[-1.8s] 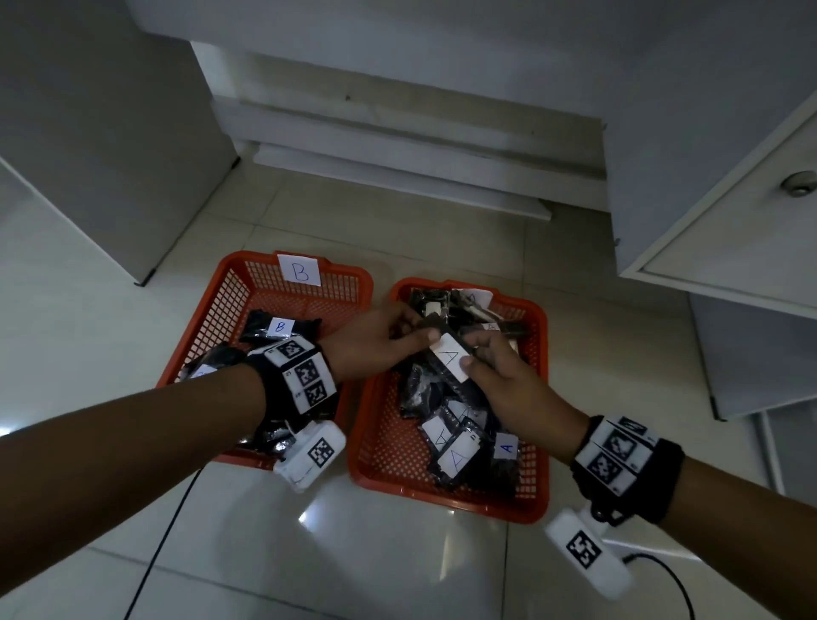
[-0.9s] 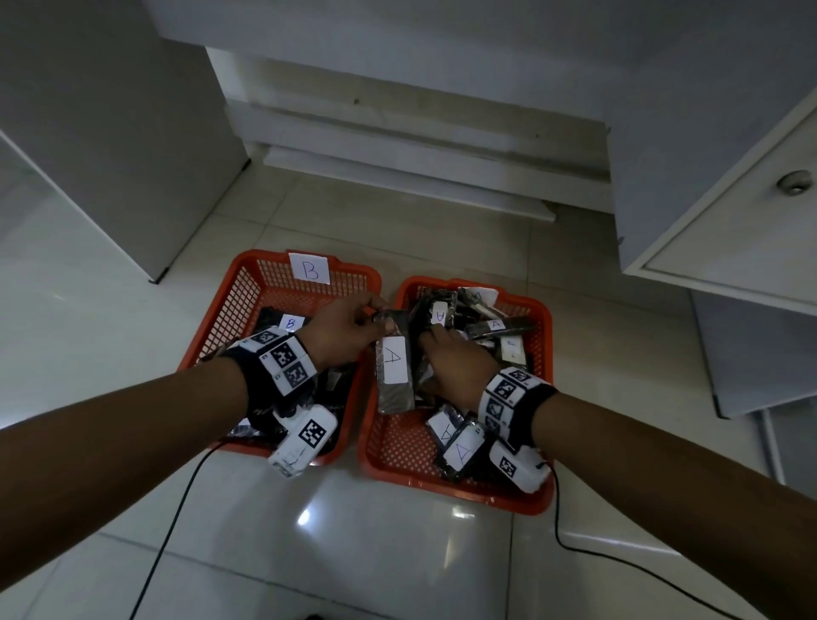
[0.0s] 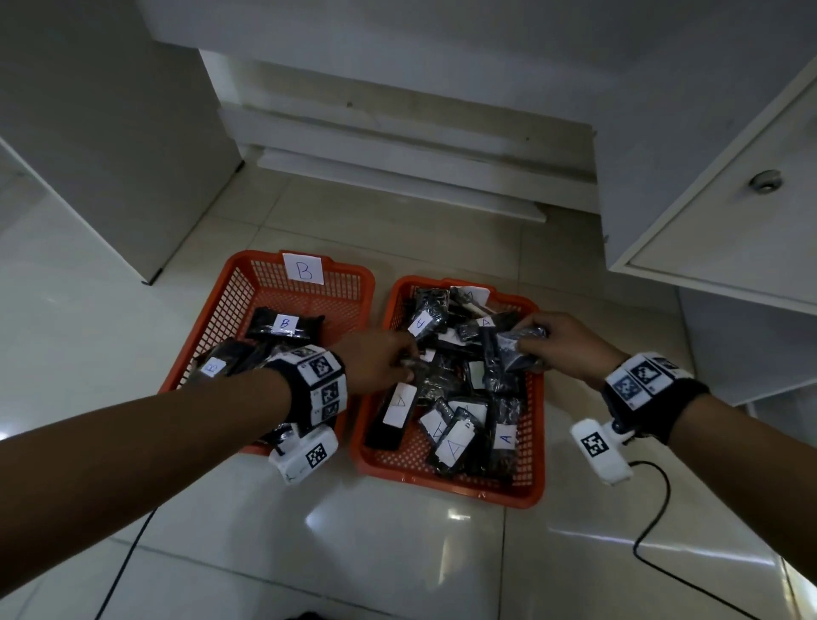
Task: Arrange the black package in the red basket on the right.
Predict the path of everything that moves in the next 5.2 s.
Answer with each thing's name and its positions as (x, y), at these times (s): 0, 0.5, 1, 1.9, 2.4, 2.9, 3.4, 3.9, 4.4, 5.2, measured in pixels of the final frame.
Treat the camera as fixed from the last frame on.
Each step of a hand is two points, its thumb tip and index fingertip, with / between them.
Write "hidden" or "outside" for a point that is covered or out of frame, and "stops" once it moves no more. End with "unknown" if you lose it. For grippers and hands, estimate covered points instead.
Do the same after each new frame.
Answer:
black package with long A label: (456, 441) (456, 441) (456, 441) (456, 441) (456, 441) (430, 423) (459, 425) stops
left hand: (413, 372)/(416, 360) (401, 377)/(404, 369) (384, 372)/(388, 374) (391, 374)/(396, 368) (398, 366)/(401, 355) (392, 371)/(397, 356) (414, 342)/(398, 334) (443, 334)/(444, 291) (433, 328)/(426, 293) (399, 344)/(404, 318)
right hand: (518, 344)/(513, 341) (480, 348)/(477, 319) (411, 399)/(408, 379) (450, 367)/(439, 362) (424, 406)/(434, 397) (437, 400)/(447, 401) (460, 328)/(466, 314) (463, 312)/(461, 288) (464, 312)/(462, 291) (440, 318)/(451, 315)

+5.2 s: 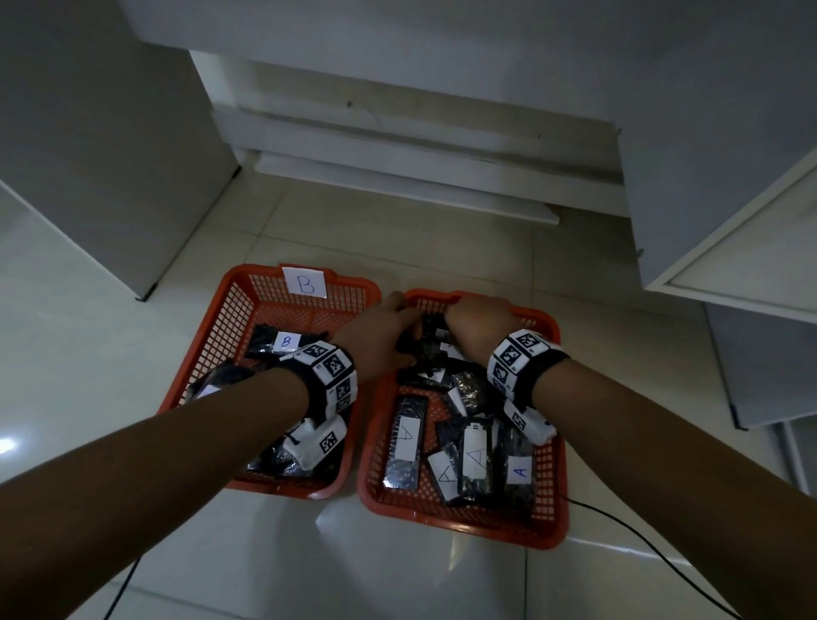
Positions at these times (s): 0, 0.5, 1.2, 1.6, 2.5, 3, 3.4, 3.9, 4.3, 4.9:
shiny black package with blue A label: hidden (443, 300) (522, 293) (517, 326) (534, 342) (530, 347) (525, 348) (541, 343) (541, 345) (520, 366)
black package with long A label: (475, 454) (475, 454) (475, 454) (475, 454) (475, 454) (463, 468) (474, 436) (470, 361) (476, 360) (468, 369)
black package with white A label: (430, 376) (430, 376) (430, 376) (430, 376) (437, 408) (437, 397) (436, 388) stops
left hand: (409, 365)/(413, 337) (403, 356)/(407, 329) (429, 311)/(416, 297) (432, 344)/(445, 301) (432, 397)/(427, 381) (470, 451)/(459, 403) (475, 471)/(462, 417) (472, 345)/(463, 324) (472, 371)/(472, 353) (448, 437)/(454, 423)
right hand: (452, 334)/(463, 331) (459, 310)/(459, 311) (539, 289)/(528, 300) (529, 334)/(529, 331) (547, 357)/(540, 344) (540, 358)/(538, 349) (536, 356)/(532, 348) (552, 353)/(547, 345) (552, 357)/(550, 347) (533, 378)/(529, 371)

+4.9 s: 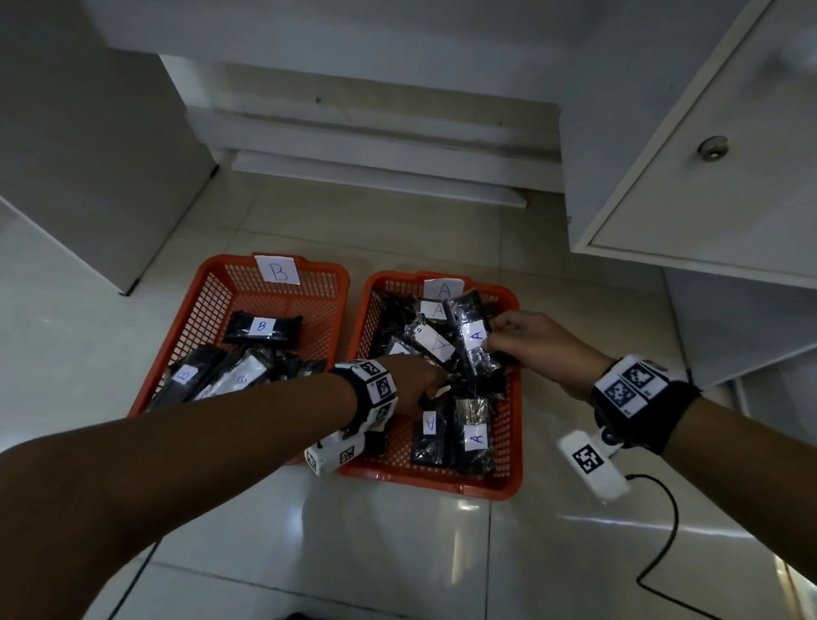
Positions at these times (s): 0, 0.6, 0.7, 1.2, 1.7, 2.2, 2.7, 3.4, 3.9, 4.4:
black package with white A label: (377, 440) (377, 440) (377, 440) (377, 440) (377, 440) (377, 440) (372, 417) (402, 430) (401, 419) (401, 419)
shiny black package with blue A label: (472, 334) (395, 416) (397, 430) (397, 420) (396, 423) (375, 416) (351, 340) (358, 341) (351, 334) (371, 415)
black package with white A label: (400, 349) (391, 358) (388, 363) (379, 359) (375, 361) (376, 358) (377, 354) (377, 354) (391, 360) (423, 351)
left hand: (413, 406)/(420, 394) (369, 373)/(373, 351) (370, 380)/(373, 360) (368, 385)/(368, 366) (364, 387)/(366, 369) (386, 381)/(382, 363) (352, 306)/(340, 326) (363, 305)/(350, 318) (360, 301)/(349, 312) (382, 386)/(381, 368)
right hand: (483, 343)/(481, 338) (401, 429)/(398, 385) (403, 422)/(399, 396) (407, 395)/(408, 389) (404, 404)/(411, 394) (385, 390)/(404, 370) (391, 416)/(371, 397) (398, 445)/(393, 414) (411, 366)/(406, 332) (435, 341)/(440, 322)

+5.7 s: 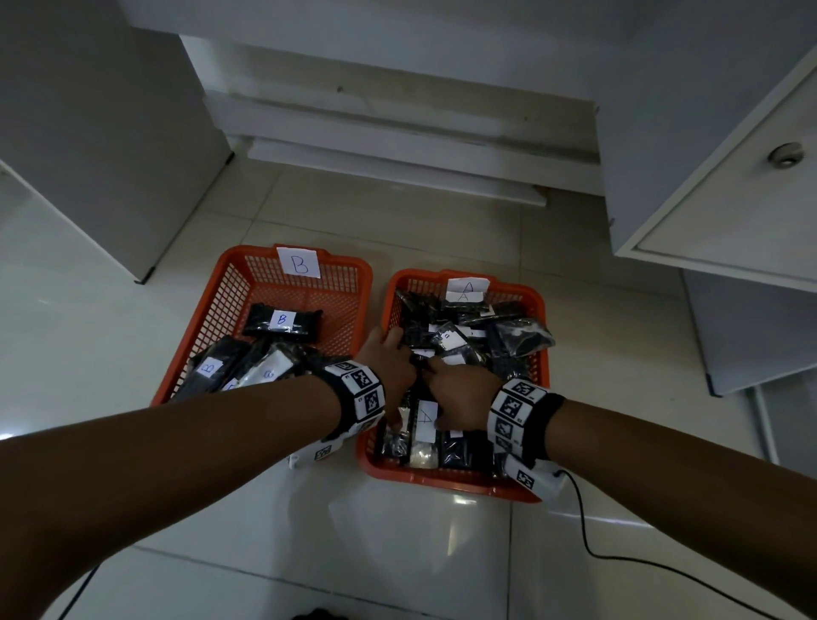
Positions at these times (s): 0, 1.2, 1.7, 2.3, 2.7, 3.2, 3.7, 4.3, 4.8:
small black package with A label: hidden (512, 311) (419, 301) (403, 295) (388, 294) (393, 302) (389, 303) (385, 303) (392, 309)
black package with white A label: hidden hidden (490, 338) (423, 400) (423, 419) stops
black package with long A label: (451, 340) (451, 340) (451, 340) (451, 340) (451, 340) (451, 340) (460, 335) (456, 350) (462, 366)
black package with white A label: hidden (447, 385) (447, 385) (447, 385) (447, 386) (425, 365) (417, 363) stops
left hand: (401, 428)/(409, 368) (496, 333)/(481, 280) (419, 306)/(407, 305) (403, 299)/(389, 304) (388, 297)/(371, 302) (393, 303)/(376, 307) (389, 304)/(373, 308) (385, 304)/(369, 307) (392, 308)/(377, 312)
right hand: (439, 424)/(436, 391) (529, 319)/(523, 311) (492, 371)/(505, 334) (449, 413)/(467, 411) (459, 419)/(469, 412) (462, 401)/(439, 368) (466, 408)/(449, 362) (461, 395)/(446, 369) (451, 398)/(453, 388)

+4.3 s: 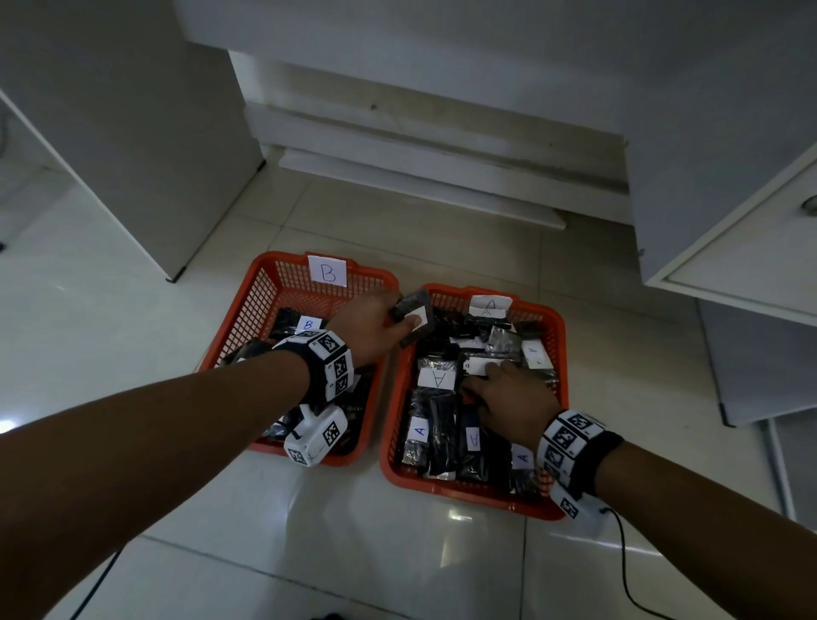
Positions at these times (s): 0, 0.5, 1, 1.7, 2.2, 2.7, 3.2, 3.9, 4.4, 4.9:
small black package with A label: (414, 316) (421, 322) (422, 322) (420, 317) (427, 333) (437, 355) (430, 358) (431, 358) hidden hidden
black package with white A label: (443, 432) (443, 432) (443, 432) (476, 425) (498, 395) (471, 451) (449, 451) (452, 457) stops
black package with pale A label: (536, 355) (536, 355) (536, 355) (536, 355) (536, 355) (536, 355) (536, 355) (540, 349) (510, 339) (498, 376)
black package with long A label: (481, 366) (487, 383) stops
left hand: (414, 316)/(398, 319) (422, 321)/(406, 324) (425, 324)/(408, 326) (420, 318)/(406, 321) (424, 339)/(422, 330) (436, 354)/(439, 325) (427, 414)/(430, 377) (427, 404)/(425, 386) (500, 316)/(487, 358) (491, 371)/(481, 370)
right hand: (481, 409)/(466, 383) (470, 412)/(472, 403) (462, 413)/(475, 410) (474, 392)/(475, 382) (503, 366)/(498, 357) (491, 426)/(489, 412) (460, 429)/(458, 411) (532, 365)/(539, 351) (516, 367)/(522, 351) (505, 363)/(506, 334)

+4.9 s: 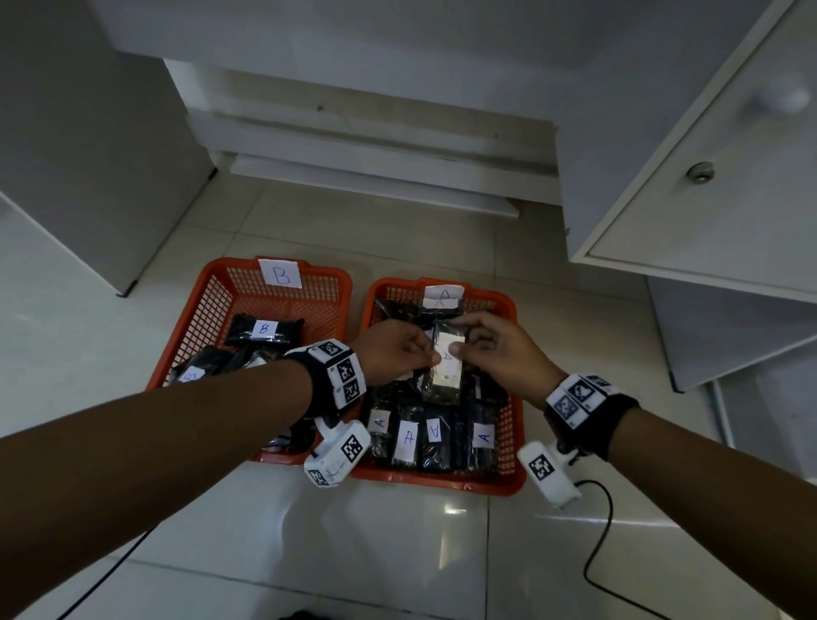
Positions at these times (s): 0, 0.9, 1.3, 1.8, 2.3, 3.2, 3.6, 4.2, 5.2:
small black package with A label: hidden (387, 351) (387, 351) (387, 351) (387, 351) (393, 351) (402, 327) (412, 376) (403, 440)
black package with pale A label: (447, 362) (439, 435) stops
left hand: (440, 357)/(431, 357) (433, 422)/(434, 383) (441, 428)/(438, 392) (436, 432)/(435, 389) (436, 431)/(436, 387) (400, 380)/(403, 358) (414, 338)/(414, 325) (405, 379)/(398, 378) (390, 345)/(386, 334)
right hand: (451, 348)/(452, 321) (474, 411)/(471, 394) (475, 436)/(465, 388) (464, 438)/(461, 397) (471, 442)/(459, 393) (472, 381)/(475, 318) (477, 339)/(481, 335) (472, 346)/(477, 323) (498, 328)/(496, 332)

